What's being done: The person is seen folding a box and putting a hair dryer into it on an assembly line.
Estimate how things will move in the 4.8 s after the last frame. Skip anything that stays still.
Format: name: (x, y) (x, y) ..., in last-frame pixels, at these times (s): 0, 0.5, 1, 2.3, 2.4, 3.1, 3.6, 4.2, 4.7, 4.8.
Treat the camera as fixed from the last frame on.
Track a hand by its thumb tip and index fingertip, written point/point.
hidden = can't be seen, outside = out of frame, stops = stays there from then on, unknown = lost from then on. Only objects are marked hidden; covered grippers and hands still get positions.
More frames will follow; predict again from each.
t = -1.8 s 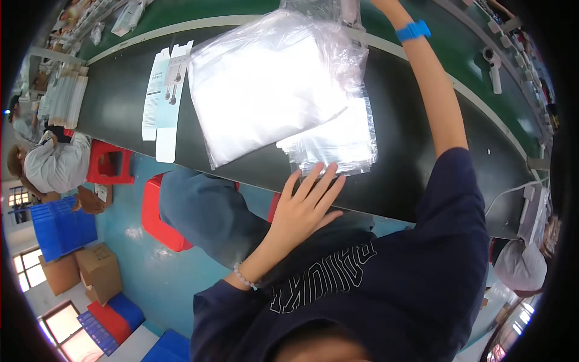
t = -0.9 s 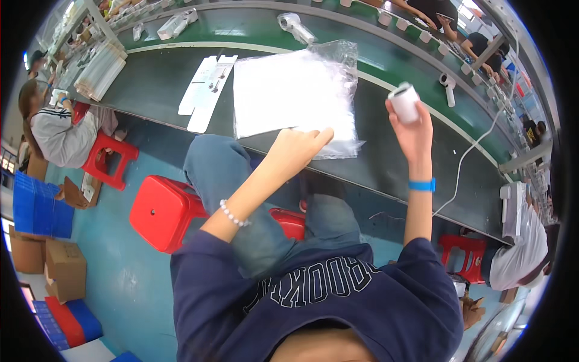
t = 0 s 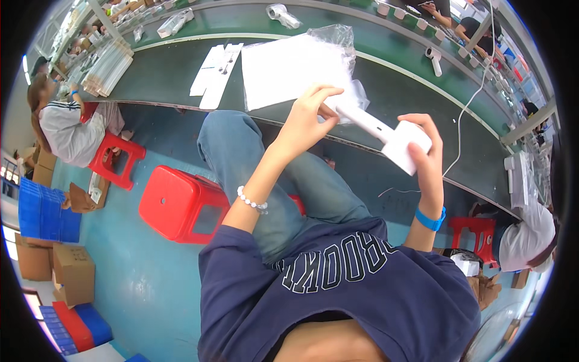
white hair dryer: (387, 136) (385, 131) (388, 135) (358, 26) (355, 26) (261, 20) stops
light blue and white carton: (216, 74) (216, 74) (216, 74) (219, 81) (219, 82) (215, 76) (307, 20) (311, 43) (311, 66) (311, 68)
clear plastic bag: (348, 101) (362, 129) (384, 132) (338, 15) (337, 16) outside stops
left hand: (336, 119)/(344, 95) (367, 150)/(382, 112) (377, 151)/(397, 117) (231, 81)/(200, 66) (233, 81)/(202, 67) (229, 78)/(206, 53) (285, 28)/(288, 18) (308, 67)/(281, 20) (306, 58)/(285, 23) (304, 56)/(286, 24)
right hand: (408, 145)/(402, 121) (404, 130)/(400, 117) (389, 139)/(398, 121) (369, 10)/(368, 13) (366, 9)/(366, 13) (349, 15)/(359, 16) (325, 2)/outside (315, 0)/outside (306, 22)/(297, 2) (307, 21)/(296, 4)

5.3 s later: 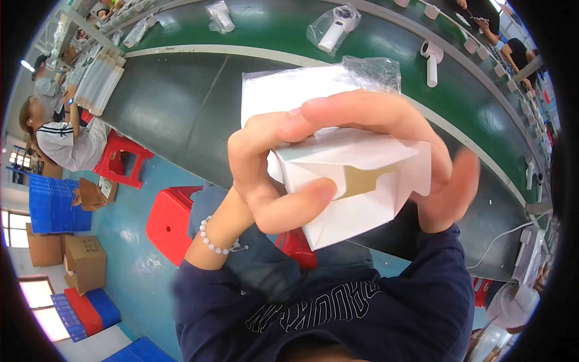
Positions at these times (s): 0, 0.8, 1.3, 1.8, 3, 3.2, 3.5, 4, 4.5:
white hair dryer: (432, 61) (432, 61) (432, 61) (432, 61) (432, 61) (361, 30) (348, 31) (368, 63) (419, 78)
light blue and white carton: (348, 181) (332, 168) (309, 148) (309, 130) (232, 27) stops
clear plastic bag: hidden hidden hidden hidden (373, 190) (372, 190) (362, 191) stops
left hand: (319, 191)/(289, 144) (315, 186)/(275, 150) (315, 179)/(275, 153) (312, 148)/(271, 126) (364, 214)/(376, 192) (359, 198)/(374, 180) (356, 187)/(375, 172) (360, 179)/(370, 159) (356, 198)/(361, 186)
right hand: (461, 166)/(333, 126) (363, 206)/(348, 159) (334, 154)/(324, 110) (321, 169)/(301, 92) (326, 12)/outside (370, 29)/(377, 18) (359, 16)/outside (362, 24)/(378, 21) (434, 82)/(430, 69)

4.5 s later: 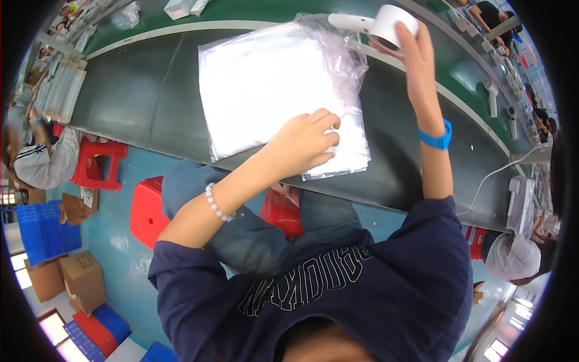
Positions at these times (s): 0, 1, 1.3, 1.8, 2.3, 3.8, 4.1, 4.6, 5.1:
white hair dryer: (382, 26) (419, 91) (418, 105) (374, 122) (363, 125) (387, 61) outside outside outside
clear plastic bag: (339, 143) (334, 135) (335, 135) (332, 132) (339, 130) (386, 64) outside outside outside
left hand: (331, 154)/(334, 141) (324, 131)/(324, 119) (326, 134)/(329, 123) (332, 139)/(342, 108) (348, 156)/(356, 91) (347, 144)/(353, 78) (341, 140)/(352, 97) (276, 185)/(281, 177) (134, 214)/(133, 207)
right hand: (397, 28)/(393, 18) (460, 88)/(433, 53) (457, 104)/(426, 64) (396, 121)/(389, 87) (367, 136)/(370, 96) (381, 85)/(387, 33) outside outside (202, 111)/(179, 85)

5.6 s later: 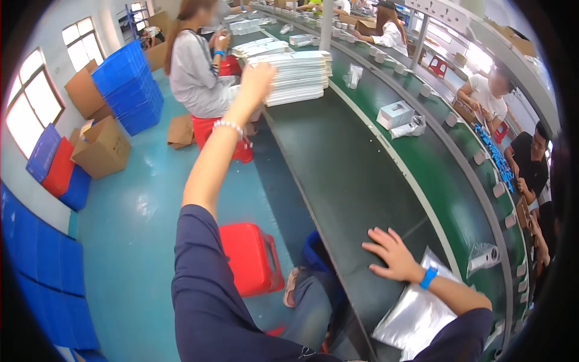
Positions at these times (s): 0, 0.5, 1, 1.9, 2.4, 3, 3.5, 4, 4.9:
stack of flat cartons: (285, 62) (294, 60) (292, 60) (293, 59) (272, 51) (292, 36) (406, 221) (392, 223) (441, 281)
left hand: (271, 85)/(276, 72) (266, 74)/(270, 55) (261, 74)/(276, 54) (263, 67)/(272, 50) (254, 54)/(263, 39) (269, 44)/(278, 31) (382, 229)/(389, 200) (390, 237)/(399, 202) (429, 273)/(451, 268)
right hand: (372, 269)/(366, 245) (374, 278)/(370, 260) (373, 279)/(370, 259) (372, 282)/(368, 262) (367, 278)/(363, 256) (363, 270)/(362, 250) (355, 334)/(355, 324) outside (443, 292)/(468, 268)

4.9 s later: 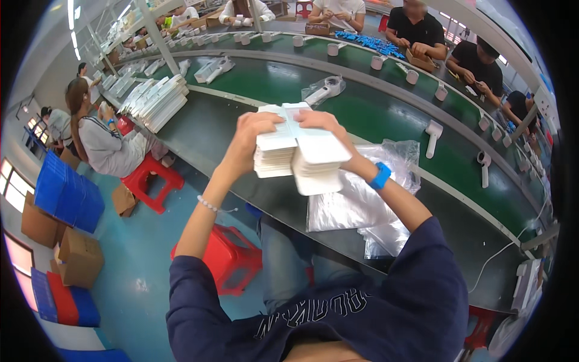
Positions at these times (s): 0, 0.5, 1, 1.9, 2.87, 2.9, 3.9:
white hair dryer: (433, 137) (433, 137) (433, 137) hidden (459, 190) (463, 201) (435, 245)
stack of flat cartons: (297, 145) (274, 159) stops
clear plastic bag: hidden hidden (390, 236) (389, 231) (398, 229) (400, 228) (409, 228)
left hand: (277, 146)/(275, 128) (250, 163)/(253, 142) (372, 258)/(381, 247) (371, 247)/(375, 245) (389, 223)/(387, 216) (391, 221)/(388, 215) (398, 221)/(419, 212)
right hand: (305, 151)/(301, 119) (285, 184)/(274, 161) (394, 115)/(400, 101) (397, 104)/(396, 93) (461, 186)/(479, 170) (463, 197)/(482, 181) (443, 245)/(458, 239)

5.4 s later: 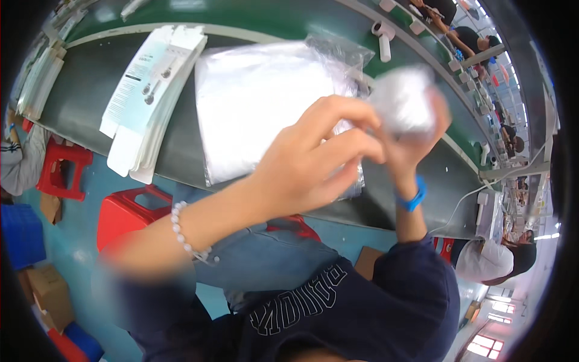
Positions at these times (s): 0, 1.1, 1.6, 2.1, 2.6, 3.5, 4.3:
white hair dryer: (384, 39) hidden hidden (437, 83) (393, 154) (377, 172) (380, 182)
clear plastic bag: hidden (343, 170) (338, 166) (345, 140) (357, 147) (351, 165) (372, 181)
left hand: (349, 156)/(380, 143) (312, 185)/(326, 175) (311, 167)/(323, 160) (316, 157)/(338, 131) (336, 168)/(361, 132) (329, 163)/(340, 156) (359, 200)/(394, 166)
right hand: (373, 113)/(429, 90) (356, 21)/(363, 18) (366, 1)/(378, 0) (466, 100)/(433, 73) (431, 155)/(397, 138) (385, 178)/(381, 144) (370, 181)/(394, 153)

